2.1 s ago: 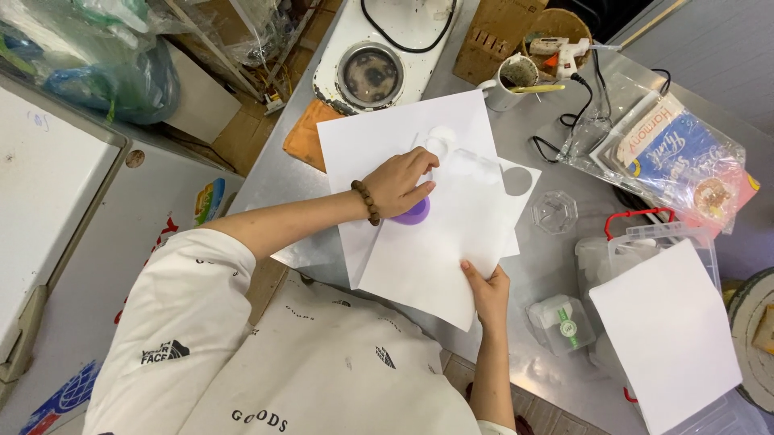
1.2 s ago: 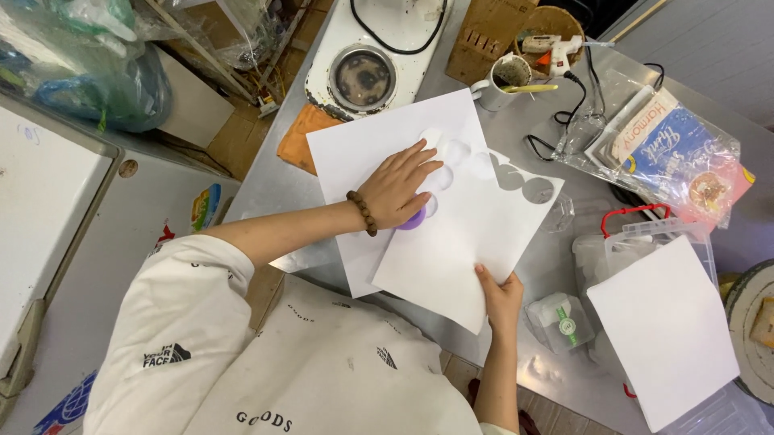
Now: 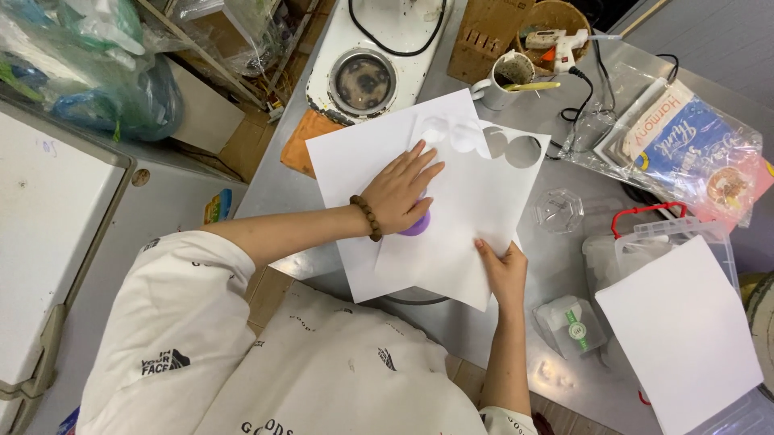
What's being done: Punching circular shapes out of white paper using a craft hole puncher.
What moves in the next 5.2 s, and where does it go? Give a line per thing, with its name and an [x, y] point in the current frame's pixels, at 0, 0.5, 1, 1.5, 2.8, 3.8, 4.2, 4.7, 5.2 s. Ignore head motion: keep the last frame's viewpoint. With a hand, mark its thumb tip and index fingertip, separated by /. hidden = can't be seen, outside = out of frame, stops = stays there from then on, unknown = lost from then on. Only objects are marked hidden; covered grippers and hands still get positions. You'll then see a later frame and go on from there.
purple craft hole punch: [412, 221] [413, 218] [416, 216] [411, 217] [404, 227] [414, 221] [415, 219] [412, 225] [395, 215]
white paper sheet with round holes: [462, 208] [489, 184] [481, 182] [477, 185] [498, 198] [502, 211] [510, 210] [564, 230] [608, 259]
left hand: [423, 198]/[440, 164] [430, 197]/[445, 160] [429, 196]/[447, 160] [424, 196]/[443, 161] [426, 229]/[422, 189] [412, 210]/[416, 183] [406, 211]/[419, 192] [414, 201]/[412, 174] [390, 208]/[386, 181]
right hand: [480, 240]/[484, 239] [497, 223]/[501, 222] [491, 218]/[494, 216] [490, 222]/[494, 220] [475, 243]/[478, 241] [490, 257]/[492, 258] [490, 257]/[492, 259] [533, 272]/[537, 273] [564, 295]/[569, 296]

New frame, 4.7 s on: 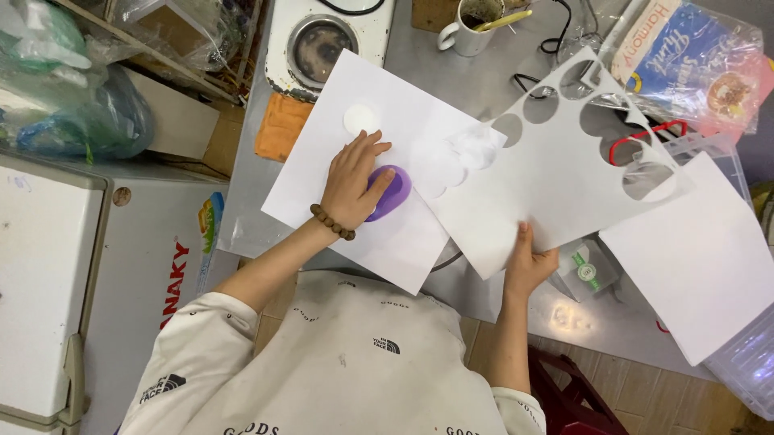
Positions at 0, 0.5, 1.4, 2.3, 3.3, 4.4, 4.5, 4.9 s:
purple craft hole punch: [385, 193] [366, 190] [365, 243] [350, 249] stops
white paper sheet with round holes: [550, 175] [598, 196] [593, 203] [585, 201] [579, 193] [608, 208] [610, 215] [622, 224]
square white board: [381, 169] [381, 169] [381, 169] [378, 166] [400, 159] stops
small stack of white paper circles: [360, 120] [360, 120] [360, 120] [360, 120] [360, 120] [360, 120] [360, 120] [432, 121]
white paper circle: hidden hidden [336, 163] [336, 163] [329, 182] hidden hidden hidden
left hand: [391, 171]/[385, 144] [369, 183]/[360, 157] [404, 232]/[391, 196] [320, 122]/[317, 103] [337, 186]/[335, 166] [383, 193]/[386, 160] [382, 193]/[388, 160] [441, 138]/[434, 103]
right hand: [525, 223]/[529, 223] [559, 240]/[564, 241] [561, 248]/[568, 248] [556, 247]/[561, 246] [547, 240]/[555, 239] [569, 254]/[576, 252] [573, 257]/[580, 256] [581, 266]/[589, 264]

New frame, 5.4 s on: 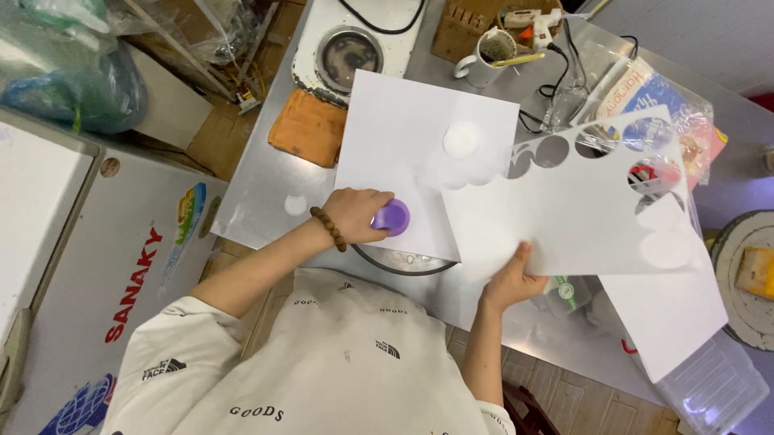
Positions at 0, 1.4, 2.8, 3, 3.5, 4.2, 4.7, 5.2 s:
purple craft hole punch: [387, 217] [377, 203] [388, 192] [387, 196] [382, 196] [384, 189] [385, 195] [390, 188]
white paper sheet with round holes: [562, 211] [491, 156] [456, 188] [458, 194] [451, 193] [447, 174] stops
left hand: [384, 234]/[390, 196] [384, 213]/[364, 181] [395, 206]/[374, 185] [394, 210]/[373, 192] [395, 210]/[374, 188] [398, 204]/[382, 156] [396, 206]/[383, 181] [402, 202]/[390, 177]
right hand: [527, 243]/[531, 243] [472, 206]/[473, 207] [433, 228]/[436, 236] [430, 237]/[432, 246] [427, 239]/[428, 244] [418, 212]/[418, 214] [417, 218]/[416, 224] [421, 213]/[419, 220]

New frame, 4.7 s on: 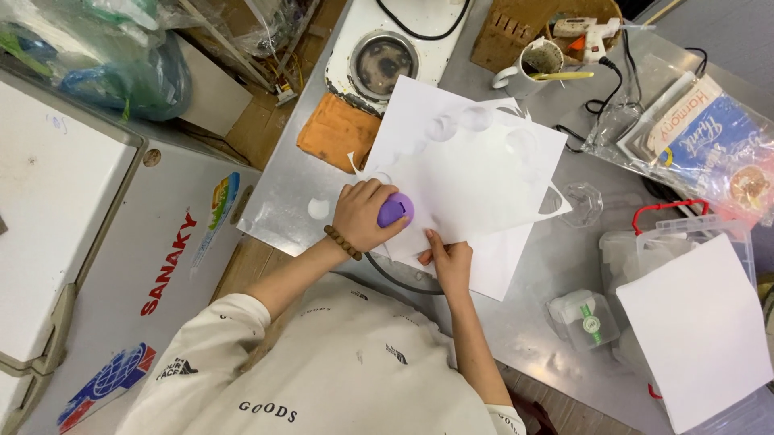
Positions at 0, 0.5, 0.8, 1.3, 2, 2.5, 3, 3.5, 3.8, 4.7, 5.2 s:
white paper sheet with round holes: [466, 184] [462, 183] [463, 163] [455, 155] [446, 150] [449, 148] [523, 159] [469, 186] [474, 223] [477, 235] [576, 268]
left hand: [405, 220]/[395, 193] [412, 216]/[403, 189] [412, 214]/[407, 165] [411, 212]/[405, 170] [408, 214]/[401, 181] [411, 216]/[407, 181] [431, 258]/[425, 249] [452, 214]/[460, 216] [423, 208]/[441, 198] [454, 207]/[444, 171] [412, 224]/[407, 185]
right hand: [428, 232]/[427, 237] [433, 227]/[431, 234] [430, 209]/[433, 208] [445, 204]/[448, 211] [438, 199]/[443, 204] [440, 196]/[445, 193] [525, 210]/[534, 206] [460, 238]/[460, 229] [489, 268]/[496, 248] [477, 270]/[479, 268] [560, 309]/[564, 302]

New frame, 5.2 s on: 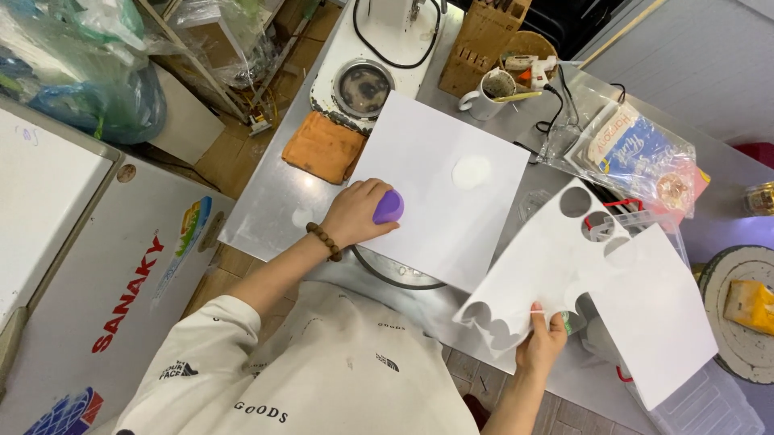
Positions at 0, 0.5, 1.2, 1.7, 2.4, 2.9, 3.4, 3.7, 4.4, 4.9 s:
white paper sheet with round holes: [544, 266] [523, 265] [489, 249] [488, 248] [482, 244] [493, 241] [480, 239] [475, 233] [464, 245] [596, 248]
small stack of white paper circles: [472, 172] [469, 163] hidden hidden hidden [310, 221] [312, 220] [313, 219] hidden hidden
left hand: [396, 228]/[390, 192] [456, 182]/[487, 149] [425, 170]/[454, 164] [419, 167]/[436, 160] [404, 160]/[425, 156] [306, 222]/[320, 215] [321, 243]/[331, 235] [312, 222]/[322, 209] [329, 242]/[334, 232] [388, 237]/[382, 200]
right hand: [534, 305]/[536, 299] [499, 292]/[495, 278] [470, 277]/[463, 267] [472, 279]/[463, 267] [471, 272]/[464, 263] [454, 269]/[447, 262] [443, 275]/[438, 270] [447, 272]/[442, 266] [469, 274]/[471, 277] [559, 284]/[562, 277]

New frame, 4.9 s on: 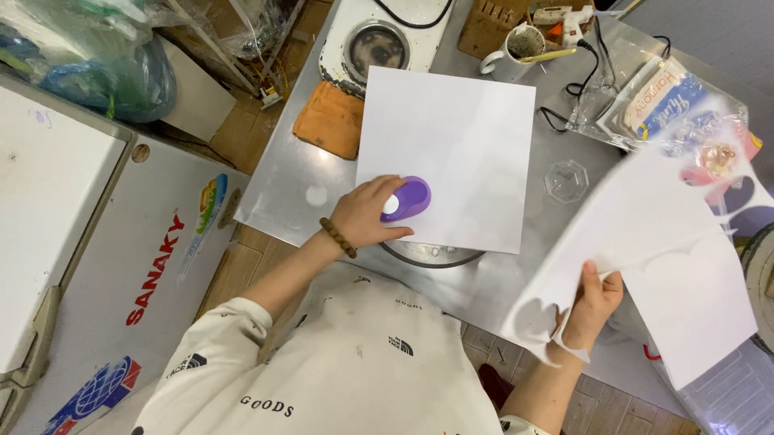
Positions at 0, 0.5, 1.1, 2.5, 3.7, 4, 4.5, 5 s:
purple craft hole punch: [404, 198] [422, 180] [431, 174] [429, 164] [424, 166] [434, 160] stops
white paper sheet with round holes: [629, 224] [493, 224] [450, 214] [454, 215] [452, 189] [471, 175] [462, 158] [515, 175]
left hand: [402, 215]/[396, 176] [414, 200]/[427, 165] [434, 199]/[438, 149] [431, 192]/[436, 151] [426, 189]/[431, 148] [443, 192]/[449, 123] [447, 193]/[446, 123] [447, 187]/[442, 123]
right hand: [587, 262]/[590, 254] [502, 246]/[501, 249] [471, 233]/[471, 237] [472, 230]/[479, 244] [468, 205]/[475, 218] [486, 195]/[492, 208] [478, 176]/[484, 188] [521, 197]/[521, 195]

